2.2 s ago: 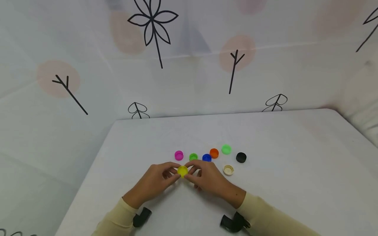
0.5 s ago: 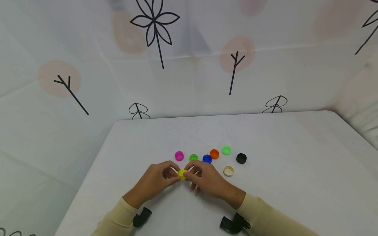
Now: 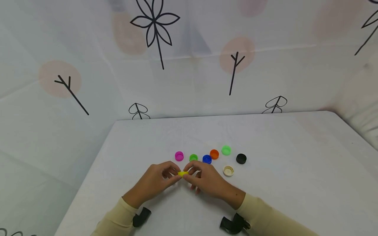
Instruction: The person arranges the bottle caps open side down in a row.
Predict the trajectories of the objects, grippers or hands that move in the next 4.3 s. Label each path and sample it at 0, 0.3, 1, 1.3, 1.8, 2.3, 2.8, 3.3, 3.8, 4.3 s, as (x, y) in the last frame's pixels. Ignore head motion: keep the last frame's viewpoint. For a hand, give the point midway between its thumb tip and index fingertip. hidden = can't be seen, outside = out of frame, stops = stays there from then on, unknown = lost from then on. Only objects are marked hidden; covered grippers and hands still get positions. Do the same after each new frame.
yellow bottle cap: (182, 174) (183, 176) (182, 181) (182, 182) stops
left hand: (186, 177) (186, 178) (187, 185) (187, 186) (187, 187) (187, 187) (186, 188) (185, 187) (184, 169) (182, 156)
right hand: (188, 176) (188, 178) (188, 185) (188, 184) (189, 184) (188, 185) (189, 185) (189, 185) (191, 170) (185, 157)

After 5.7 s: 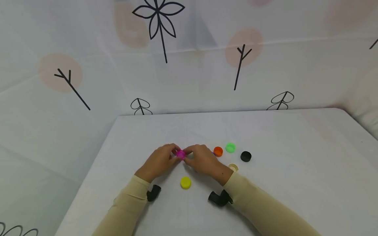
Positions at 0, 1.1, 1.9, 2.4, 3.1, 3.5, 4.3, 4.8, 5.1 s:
pink bottle cap: (181, 154) (182, 143) (183, 143) (182, 142) (183, 141) (183, 137) (201, 148) (201, 161) (199, 167)
left hand: (186, 156) (187, 146) (185, 144) (185, 145) (186, 143) (186, 139) (204, 151) (206, 164) (205, 170)
right hand: (188, 157) (188, 145) (187, 143) (187, 143) (188, 141) (188, 138) (206, 152) (207, 163) (205, 169)

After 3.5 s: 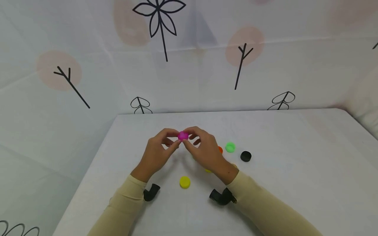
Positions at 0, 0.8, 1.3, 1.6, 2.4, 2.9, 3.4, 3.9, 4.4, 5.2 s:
pink bottle cap: (183, 136) (201, 147) (200, 161) (198, 166) (198, 177) (199, 180) stops
left hand: (185, 138) (203, 151) (205, 163) (205, 169) (202, 180) (202, 183) (202, 183) (201, 184) (201, 183) (199, 153)
right hand: (187, 137) (206, 151) (206, 163) (205, 169) (205, 180) (205, 182) (206, 182) (206, 183) (205, 182) (203, 154)

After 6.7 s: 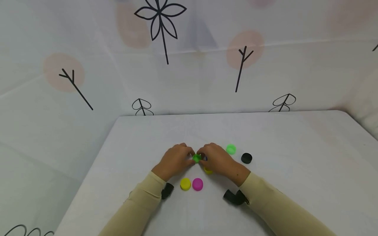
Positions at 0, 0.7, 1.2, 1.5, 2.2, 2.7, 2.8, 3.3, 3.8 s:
green bottle cap: (197, 158) (196, 151) (196, 147) (196, 145) (197, 147) (197, 144) (197, 144) (199, 147) (212, 164)
left hand: (200, 160) (200, 153) (200, 149) (200, 147) (202, 149) (201, 147) (201, 148) (203, 152) (214, 169)
right hand: (204, 160) (202, 154) (202, 151) (201, 148) (202, 146) (201, 146) (201, 146) (204, 150) (216, 167)

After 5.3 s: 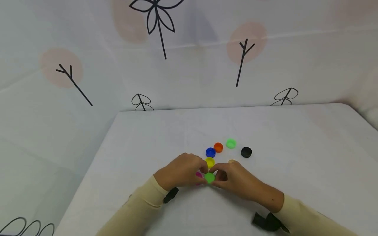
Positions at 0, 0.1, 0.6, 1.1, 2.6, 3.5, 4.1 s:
left hand: (212, 181) (212, 180) (212, 181) (212, 180) (213, 167) stops
right hand: (216, 181) (216, 181) (216, 181) (216, 181) (219, 170) stops

